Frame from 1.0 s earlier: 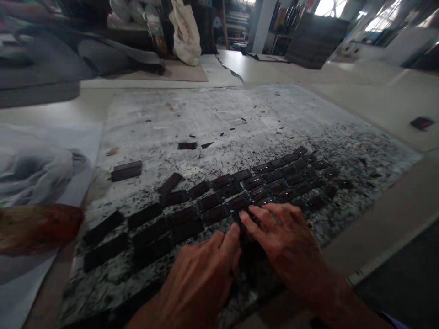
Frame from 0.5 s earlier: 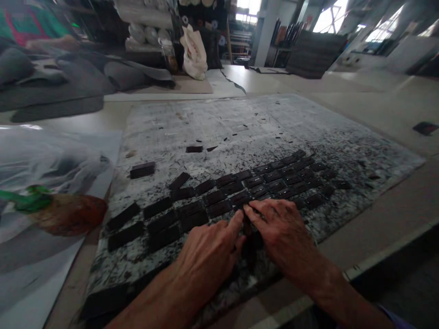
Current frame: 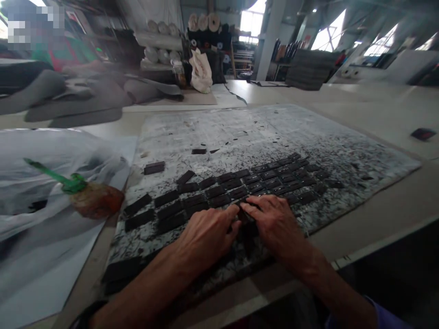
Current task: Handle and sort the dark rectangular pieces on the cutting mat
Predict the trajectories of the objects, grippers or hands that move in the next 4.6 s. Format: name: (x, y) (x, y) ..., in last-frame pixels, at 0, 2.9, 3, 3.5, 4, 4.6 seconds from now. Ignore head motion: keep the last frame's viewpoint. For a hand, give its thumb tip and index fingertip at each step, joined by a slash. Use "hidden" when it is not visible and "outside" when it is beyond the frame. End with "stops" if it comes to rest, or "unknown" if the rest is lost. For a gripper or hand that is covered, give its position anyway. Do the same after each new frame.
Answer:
dark rectangular strip: hidden (244, 233) (247, 227) (265, 211) (262, 201) (260, 206)
stack of dark fabric strips: hidden hidden (227, 240) (243, 224) (242, 218) (247, 223)
right hand: (254, 214)/(241, 204) (246, 237)/(245, 235) (254, 227)/(256, 229) (275, 206)/(271, 209) (277, 195)/(272, 197) (271, 203)/(267, 204)

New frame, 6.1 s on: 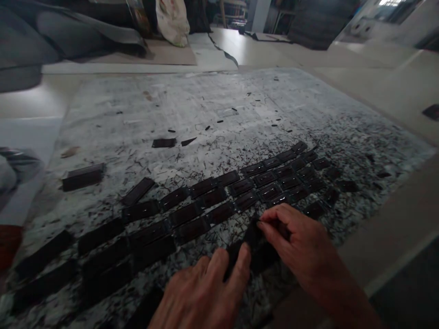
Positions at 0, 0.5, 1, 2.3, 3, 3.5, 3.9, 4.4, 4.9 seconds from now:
right hand: (265, 221)/(261, 227) (275, 223)/(272, 217) (278, 248)/(256, 232) (265, 259)/(245, 239) (264, 264)/(244, 247) (263, 263)/(242, 239) (263, 262)/(242, 238) (297, 271)/(279, 263) (305, 280)/(288, 282)

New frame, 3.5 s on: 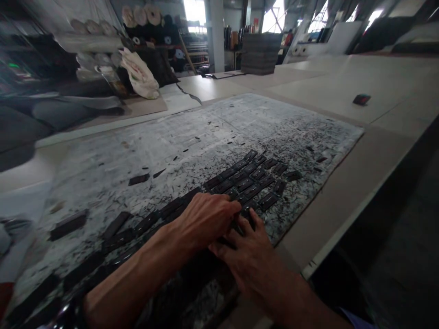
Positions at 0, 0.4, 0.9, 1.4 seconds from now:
left hand: (228, 214)/(231, 220) (230, 219)/(233, 222) (228, 218)/(233, 222) (231, 222)/(243, 220)
right hand: (222, 259)/(203, 243) (222, 259)/(202, 242) (248, 257)/(233, 255) (248, 261)/(234, 266)

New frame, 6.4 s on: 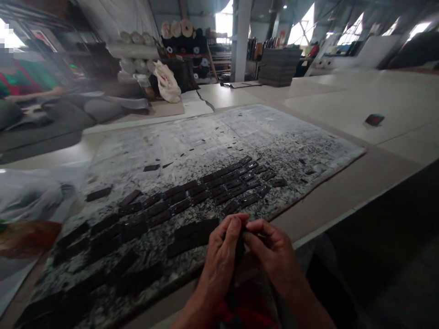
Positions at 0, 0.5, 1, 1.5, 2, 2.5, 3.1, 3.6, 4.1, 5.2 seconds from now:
dark rectangular strip: (242, 230) (241, 218) (240, 221) (231, 215) (225, 207) (224, 207) (226, 204) (226, 203) (226, 204) (222, 217)
stack of dark fabric strips: (238, 251) (234, 236) (233, 240) (226, 253) hidden hidden hidden hidden hidden (202, 243)
left hand: (240, 219)/(250, 221) (243, 217)/(241, 225) (240, 219)/(238, 230) (226, 242)/(236, 233) (220, 248)/(229, 216) stops
right hand: (241, 234)/(240, 237) (244, 220)/(244, 217) (244, 217)/(248, 221) (238, 207)/(236, 208) (233, 208)/(231, 208) (233, 207)/(230, 208) (237, 204)/(233, 198) (236, 202)/(232, 193) (240, 209)/(231, 205) (234, 221)/(225, 214)

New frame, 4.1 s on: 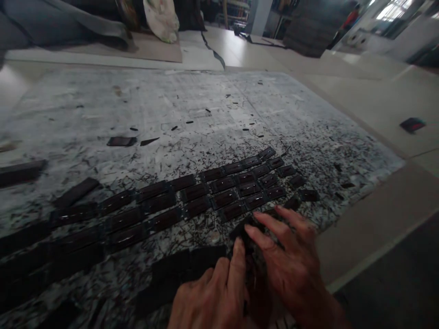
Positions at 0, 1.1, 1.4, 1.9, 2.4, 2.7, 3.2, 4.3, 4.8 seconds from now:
dark rectangular strip: (242, 229) (239, 261) (249, 271) hidden hidden hidden hidden hidden hidden
dark rectangular strip: hidden hidden (231, 310) (242, 243) (228, 216) (227, 214) (227, 214) (230, 210) (231, 210)
stack of dark fabric strips: hidden outside outside (212, 312) hidden hidden hidden hidden hidden
left hand: (226, 285)/(242, 247) (212, 286)/(224, 262) (227, 308)/(234, 275) (218, 287)/(236, 265) (210, 264)/(230, 222) (210, 263)/(229, 219) (211, 259)/(227, 219) (203, 258)/(226, 221) (204, 260)/(227, 222)
right hand: (264, 240)/(249, 230) (257, 266)/(240, 247) outside/(229, 308) (256, 225)/(250, 224) (239, 210)/(234, 211) (240, 208)/(236, 208) (240, 207)/(236, 207) (244, 203)/(242, 205) (255, 210)/(242, 202)

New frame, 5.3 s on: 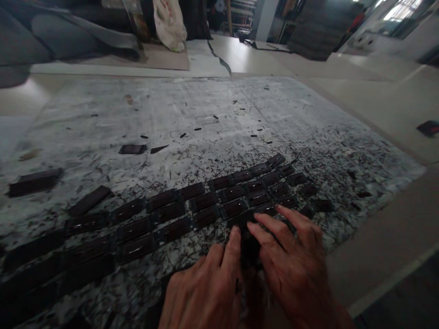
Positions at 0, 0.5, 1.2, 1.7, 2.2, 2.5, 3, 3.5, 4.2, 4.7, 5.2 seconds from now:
dark rectangular strip: (241, 221) (239, 221) (239, 222) (238, 224) (240, 228) (240, 228) (252, 243) (253, 254) (255, 241) (254, 240) (251, 239)
left hand: (218, 273)/(238, 236) (221, 267)/(236, 231) (222, 265)/(236, 230) (228, 262)/(236, 231) (230, 264)/(236, 239) (232, 269)/(236, 246) (230, 264)/(239, 251) (229, 265)/(237, 254) (238, 256)/(241, 239) (235, 256)/(237, 245) (233, 254)/(232, 249)
right hand: (260, 240)/(248, 226) (255, 245)/(242, 226) (254, 246)/(243, 224) (253, 241)/(244, 222) (255, 237)/(247, 223) (258, 237)/(249, 222) (279, 258)/(267, 240) (289, 268)/(276, 247) (277, 248)/(270, 233) (273, 235)/(269, 231) (277, 237)/(269, 229)

